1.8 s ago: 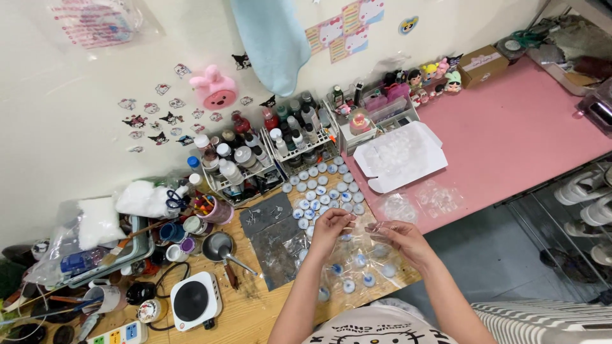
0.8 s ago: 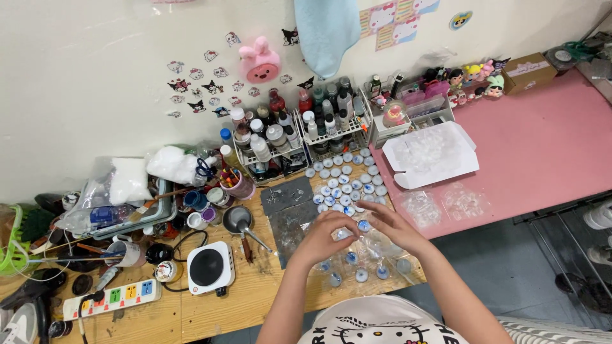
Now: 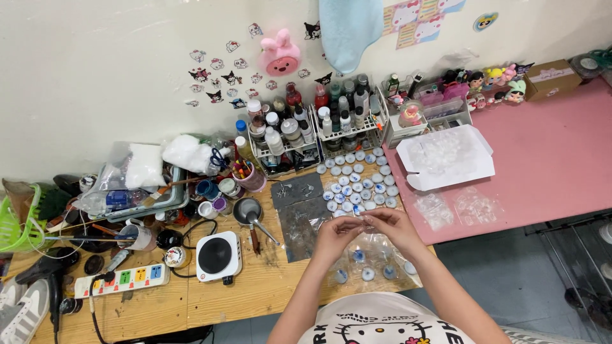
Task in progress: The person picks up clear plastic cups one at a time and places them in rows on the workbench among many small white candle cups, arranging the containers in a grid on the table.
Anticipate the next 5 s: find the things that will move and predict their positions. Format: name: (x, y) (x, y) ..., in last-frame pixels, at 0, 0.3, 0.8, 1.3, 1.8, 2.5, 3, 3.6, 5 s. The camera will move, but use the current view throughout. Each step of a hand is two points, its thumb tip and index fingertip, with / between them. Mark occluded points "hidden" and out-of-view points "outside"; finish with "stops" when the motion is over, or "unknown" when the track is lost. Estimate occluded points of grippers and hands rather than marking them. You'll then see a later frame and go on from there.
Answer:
clear plastic bag: (368, 243) (366, 244) (362, 243) (359, 236) (358, 225) (349, 208) (349, 201) (348, 212) (365, 230)
blue-and-white tealight candle: (370, 159) (370, 159) (370, 159) (370, 159) (370, 159) (368, 154) (366, 152) (344, 193) (367, 236)
left hand: (361, 230)/(361, 222) (355, 233)/(348, 222) (359, 238)/(354, 237) (354, 226)/(353, 230) (355, 218)/(356, 214) (334, 201)/(339, 193) (333, 194)/(337, 185) (341, 203)/(342, 193) (356, 215)/(356, 202)
right hand: (370, 219)/(363, 215) (370, 218)/(366, 215) (369, 220)/(366, 217) (366, 215)/(363, 213) (358, 205)/(356, 205) (371, 162)/(370, 147) (366, 159)/(370, 144) (355, 193)/(335, 183) (378, 214)/(372, 208)

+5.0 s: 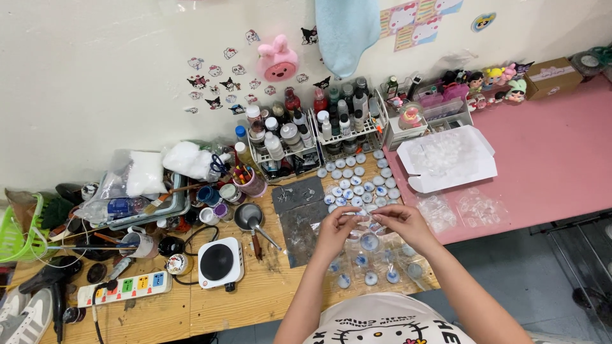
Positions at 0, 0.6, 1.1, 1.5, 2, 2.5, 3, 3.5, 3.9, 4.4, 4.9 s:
clear plastic bag: (367, 236) (371, 243) (376, 244) (393, 246) (400, 235) (403, 229) stops
blue-and-white tealight candle: (369, 242) (373, 247) (377, 249) (396, 250) (401, 233) (404, 230) stops
clear plastic bag: (479, 208) (479, 208) (479, 208) (479, 208) (479, 208) (479, 208) (484, 222) (438, 233) (411, 236) (398, 242) (390, 246)
left hand: (358, 221)/(358, 208) (353, 225)/(364, 225) (368, 229)/(365, 220) (372, 247)/(373, 235) (393, 242)/(392, 235) (447, 244)/(452, 226) (454, 228)/(445, 219) (435, 219)/(433, 215) (410, 215)/(412, 210) (394, 226)/(391, 226) (389, 238)/(383, 237)
right hand: (380, 220)/(374, 213) (386, 232)/(376, 223) (385, 230)/(383, 223) (404, 244)/(407, 236) (401, 226)/(408, 213) (476, 223)/(509, 232) (486, 235)/(488, 236) (452, 232)/(449, 226) (431, 225)/(426, 217) (411, 226)/(407, 222) (399, 228)/(395, 222)

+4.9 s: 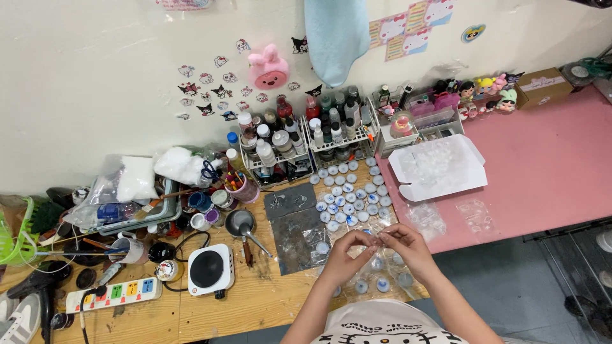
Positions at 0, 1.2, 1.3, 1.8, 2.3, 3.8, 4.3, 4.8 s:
clear plastic bag: (378, 256) (357, 267) (356, 267) (353, 267) (350, 262) (352, 258) (344, 244) (345, 231)
left hand: (374, 249)/(369, 248) (353, 262)/(350, 256) (351, 262)/(348, 255) (350, 263)/(346, 255) (348, 261)/(341, 257) (343, 252)/(342, 252) (337, 237)/(336, 234) (334, 228)/(336, 220)
right hand: (386, 238)/(382, 232) (358, 251)/(355, 251) (359, 252)/(354, 251) (355, 250)/(349, 246) (362, 246)/(352, 240) (361, 238)/(354, 233) (365, 183)/(361, 173) (359, 186)/(357, 170)

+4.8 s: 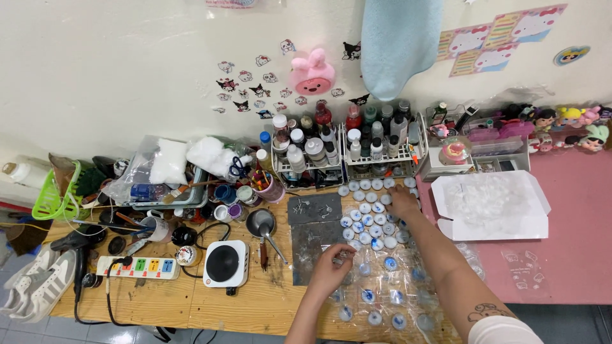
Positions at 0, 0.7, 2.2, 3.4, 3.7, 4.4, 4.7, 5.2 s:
clear plastic bag: (361, 268) (356, 276) (362, 296) (375, 286) (378, 285) (382, 288) stops
white tealight candle: hidden (356, 255) (363, 288) (374, 285) (378, 287) (382, 290) (380, 296) (383, 295)
left hand: (349, 262)/(353, 252) (357, 270)/(351, 254) (349, 283)/(356, 274) (367, 276)/(367, 266) (366, 273)/(365, 271) (368, 278)/(366, 275) (366, 277)/(366, 268) (366, 275)/(372, 274)
right hand: (388, 209)/(389, 192) (368, 264)/(353, 249) (374, 296)/(372, 286) (390, 287)/(386, 268) (395, 285)/(390, 276) (396, 286)/(389, 276) (395, 285)/(389, 273) (404, 287)/(393, 279)

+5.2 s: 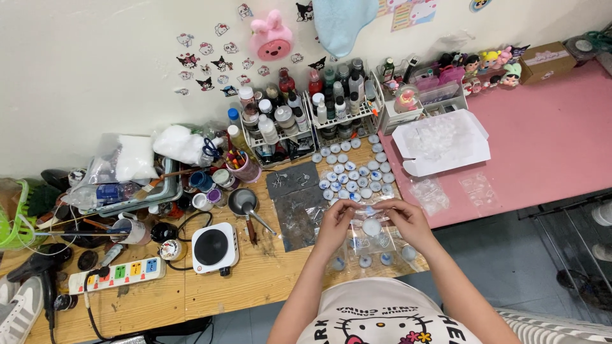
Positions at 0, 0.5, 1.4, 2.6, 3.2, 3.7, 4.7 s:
clear plastic bag: (370, 223) (371, 220) (381, 231) (386, 233) stops
white tealight candle: (371, 226) (372, 228) (385, 229) stops
clear plastic bag: (478, 189) (478, 189) (478, 189) (502, 182) (471, 181) (407, 195) (372, 212)
left hand: (354, 210)/(358, 208) (363, 210)/(359, 203) (356, 232)/(359, 236) (404, 212)/(407, 207) (417, 210)/(415, 198) (377, 204)/(372, 195) (359, 227)/(358, 215)
right hand: (388, 211)/(377, 207) (383, 211)/(386, 191) (396, 224)/(396, 222) (477, 199)/(502, 208) (465, 207)/(465, 205) (417, 202)/(405, 201) (375, 217)/(375, 201)

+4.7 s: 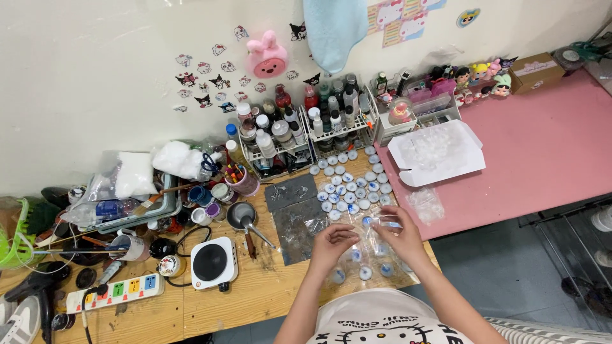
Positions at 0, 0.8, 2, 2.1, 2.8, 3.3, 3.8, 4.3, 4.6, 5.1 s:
clear plastic bag: (368, 232) (363, 254) (338, 217) (341, 211) (344, 199) (344, 200) (346, 204) (349, 218) (350, 230) (357, 237)
white tealight candle: (342, 158) (342, 158) (342, 158) (342, 158) (342, 158) (346, 155) (352, 150) (345, 205) (349, 218) (355, 239)
left hand: (358, 243)/(356, 231) (359, 249)/(352, 239) (332, 213)/(336, 209) (332, 210)/(335, 206) (334, 200)/(337, 197) (333, 200)/(336, 198) (333, 200)/(337, 196) (343, 213)/(340, 201) (346, 222)/(346, 209) (352, 222)/(353, 216)
right hand: (373, 232)/(373, 217) (368, 240)/(362, 242) (352, 173)/(351, 165) (351, 165)/(351, 153) (341, 157)/(350, 145) (347, 161)/(351, 146) (351, 153)/(352, 134) (358, 207)/(337, 193) (361, 227)/(342, 207) (366, 227)/(365, 224)

